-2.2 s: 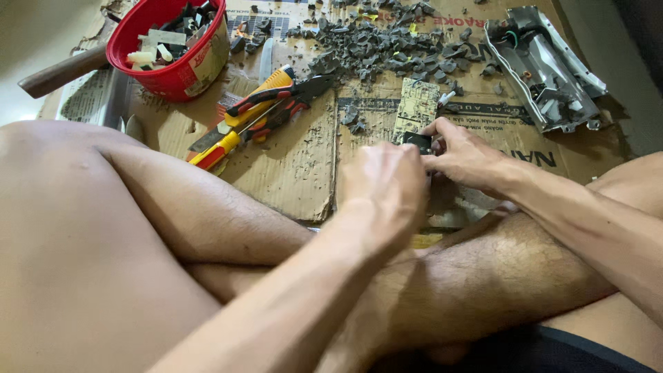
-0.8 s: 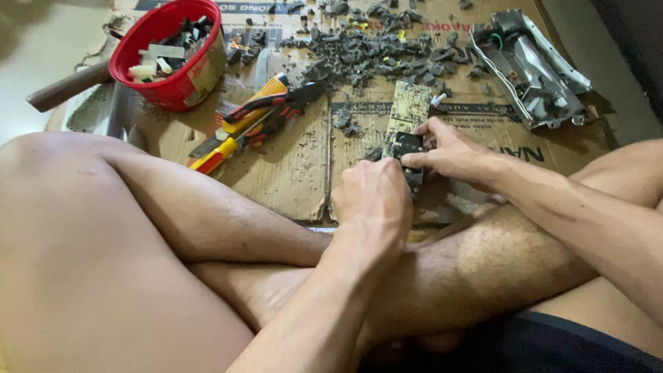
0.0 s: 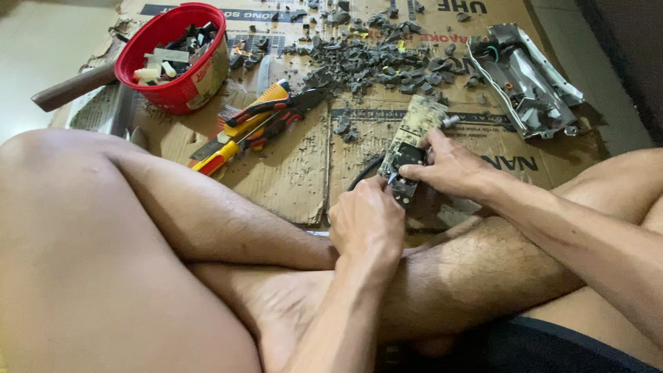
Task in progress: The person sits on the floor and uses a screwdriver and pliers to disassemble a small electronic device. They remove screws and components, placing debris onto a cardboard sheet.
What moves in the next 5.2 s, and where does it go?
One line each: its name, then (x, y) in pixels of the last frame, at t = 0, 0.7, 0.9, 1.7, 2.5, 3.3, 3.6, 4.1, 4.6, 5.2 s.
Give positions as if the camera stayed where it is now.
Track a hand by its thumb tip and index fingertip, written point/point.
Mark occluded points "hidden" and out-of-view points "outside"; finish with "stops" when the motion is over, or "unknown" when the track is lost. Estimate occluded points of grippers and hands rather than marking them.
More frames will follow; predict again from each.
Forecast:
circuit board with black cable: (409, 153) (415, 152) (422, 157) (419, 154) (414, 146) (413, 159) (412, 156) (406, 158) (413, 154) (394, 151)
wooden-handled screwdriver: (391, 181) hidden hidden hidden hidden hidden hidden (366, 179) (325, 145) (325, 145)
red and black pliers: (278, 111) (278, 111) (278, 111) (278, 111) (278, 111) (278, 111) (278, 111) (278, 111) (278, 111) (279, 125)
left hand: (380, 193)/(390, 197) (418, 192)/(411, 197) (400, 195)/(408, 192) (391, 203)/(393, 207) (432, 189)/(420, 194) (371, 179)/(377, 182) (370, 185)/(374, 185) (358, 187)/(360, 193) (288, 148)/(281, 132) (273, 137)/(255, 111)
right hand: (399, 176)/(418, 151) (409, 177)/(430, 160) (409, 172)/(432, 157) (403, 174)/(429, 159) (418, 163)/(428, 164) (399, 175)/(422, 166) (395, 162)/(403, 146) (383, 170)/(394, 163) (395, 161)/(427, 159) (390, 173)/(402, 146)

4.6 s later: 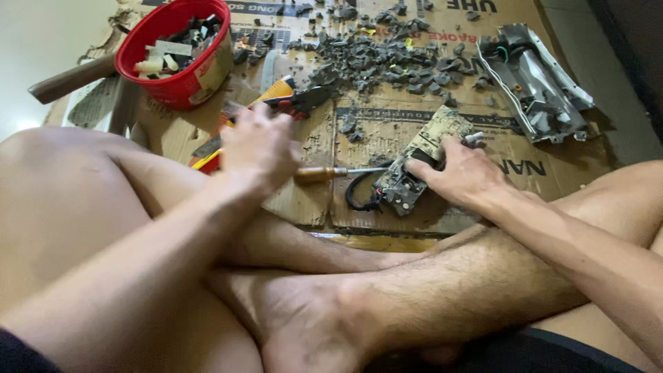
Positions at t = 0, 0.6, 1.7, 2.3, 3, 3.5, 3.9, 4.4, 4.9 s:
circuit board with black cable: (423, 159) (402, 154) stops
red and black pliers: (295, 102) (289, 127) (353, 174) (356, 175) (359, 187) (363, 193) (347, 201) (351, 171) (346, 169)
left hand: (294, 149)/(288, 132) (279, 138)/(261, 110) (331, 175)/(329, 161) (335, 179)/(336, 172) (354, 213)/(339, 209) (366, 216)/(356, 219) (378, 198)/(368, 207) (349, 196)/(330, 178) (346, 187)/(339, 189)
right hand: (404, 166)/(437, 164) (398, 177)/(410, 150) (408, 162)/(410, 149) (410, 159)/(412, 150) (410, 162)/(410, 151) (408, 156)/(409, 149) (407, 154)/(408, 146) (408, 162)/(405, 145) (410, 149)/(409, 149)

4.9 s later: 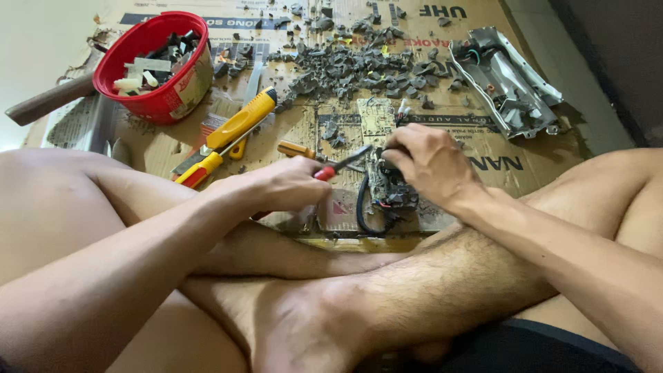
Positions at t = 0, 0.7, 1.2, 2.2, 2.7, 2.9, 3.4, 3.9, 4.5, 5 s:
circuit board with black cable: (383, 153) (381, 149) (381, 156) (387, 156) (390, 156) (390, 156) (387, 164) (396, 172) (400, 175) (398, 178)
wooden-handled screwdriver: (309, 154) (309, 154) (309, 154) (377, 192) hidden hidden hidden (378, 195) hidden hidden
red and black pliers: (326, 173) (250, 153) stops
left hand: (329, 191)/(323, 194) (361, 182)/(372, 174) (178, 45)/(196, 75) (371, 198)/(382, 198) (371, 197)/(383, 193) (375, 210)/(384, 200) (372, 221)/(373, 217) (374, 223)/(378, 218) (367, 196)/(377, 200) (349, 171)/(342, 191)
right hand: (390, 150)/(389, 151) (372, 169)/(370, 188) (376, 170)/(382, 135) (384, 163)/(391, 155) (387, 165)/(397, 155) (391, 164)/(398, 157) (384, 182)/(387, 160) (384, 221)/(377, 174) (377, 224)/(386, 177) (374, 226)/(384, 174)

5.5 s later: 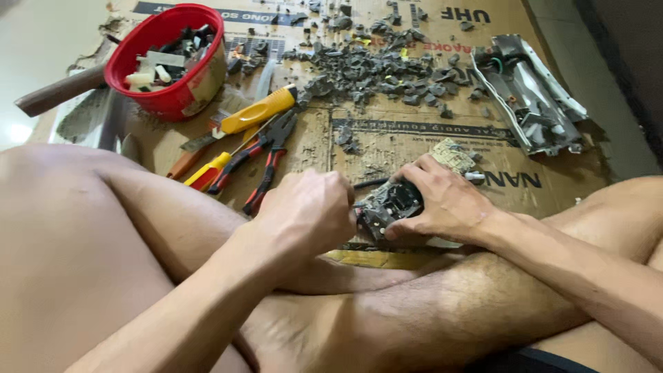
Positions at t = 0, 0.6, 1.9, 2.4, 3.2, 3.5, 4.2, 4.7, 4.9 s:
circuit board with black cable: (411, 190) (393, 174) (393, 172) (397, 172) (399, 166) (397, 171) (393, 171) (400, 186) (398, 185)
wooden-handled screwdriver: (357, 205) hidden (353, 202) hidden hidden hidden hidden (374, 198) hidden
left hand: (353, 210)/(346, 222) (341, 209)/(348, 212) (351, 194)/(352, 211) (351, 198)/(352, 208) (366, 204)/(356, 207) (365, 182)/(354, 198) (353, 193)/(358, 195) (377, 206)/(375, 199) (383, 209)/(382, 197)
right hand: (387, 233)/(393, 182) (380, 225)/(398, 168) (377, 225)/(397, 171) (375, 229)/(395, 169) (381, 227)/(398, 167) (378, 224)/(395, 168) (375, 218)/(390, 157) (384, 214)/(392, 176) (387, 213)/(399, 180)

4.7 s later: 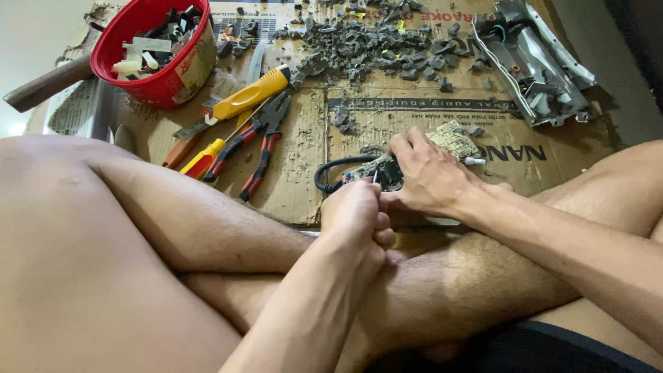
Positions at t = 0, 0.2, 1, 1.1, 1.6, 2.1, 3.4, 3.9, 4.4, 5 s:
circuit board with black cable: (402, 166) (400, 165) (402, 170) (403, 171) (406, 163) (384, 139) (388, 146) stops
wooden-handled screwdriver: (374, 179) hidden hidden hidden hidden (356, 169) (370, 161) stops
left hand: (377, 187)/(376, 181) (383, 190)/(383, 178) (349, 181)/(355, 178) (350, 183)/(356, 178) (352, 185)/(363, 185) (345, 176)/(351, 171) (355, 186)/(365, 182) (364, 192)/(368, 172) (363, 163)/(370, 168) (367, 166)/(372, 165)
right hand: (386, 196)/(393, 156) (390, 194)/(401, 160) (371, 150)/(380, 154) (390, 131)/(397, 130) (387, 176)/(409, 157) (379, 160)/(393, 132) (383, 167)/(395, 138) (386, 162)/(394, 138) (381, 165)/(397, 136) (377, 164)/(396, 137)

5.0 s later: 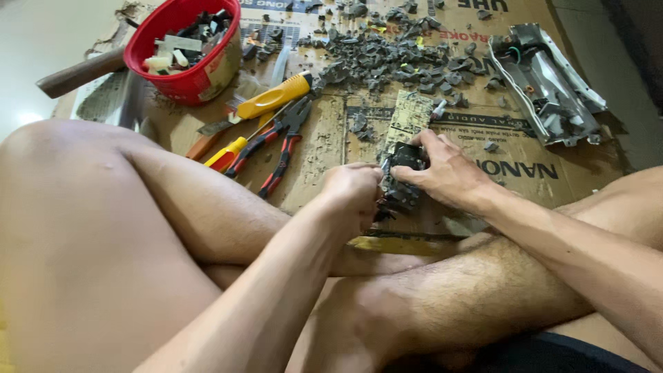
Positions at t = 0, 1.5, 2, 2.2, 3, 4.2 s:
wooden-handled screwdriver: (382, 166) (367, 160) (386, 162) (373, 167) (319, 184) hidden
red and black pliers: (277, 141) (277, 141) (277, 141) (277, 141) (287, 128) (324, 170)
left hand: (383, 172)/(388, 172) (369, 168)/(371, 171) (367, 191)/(376, 179) (376, 172)/(387, 176) (296, 167)/(269, 134) (322, 167)/(315, 153)
right hand: (392, 171)/(411, 147) (392, 168)/(398, 141) (394, 165)/(410, 146) (393, 166)/(409, 146) (392, 158)/(401, 149) (393, 153)/(409, 147)

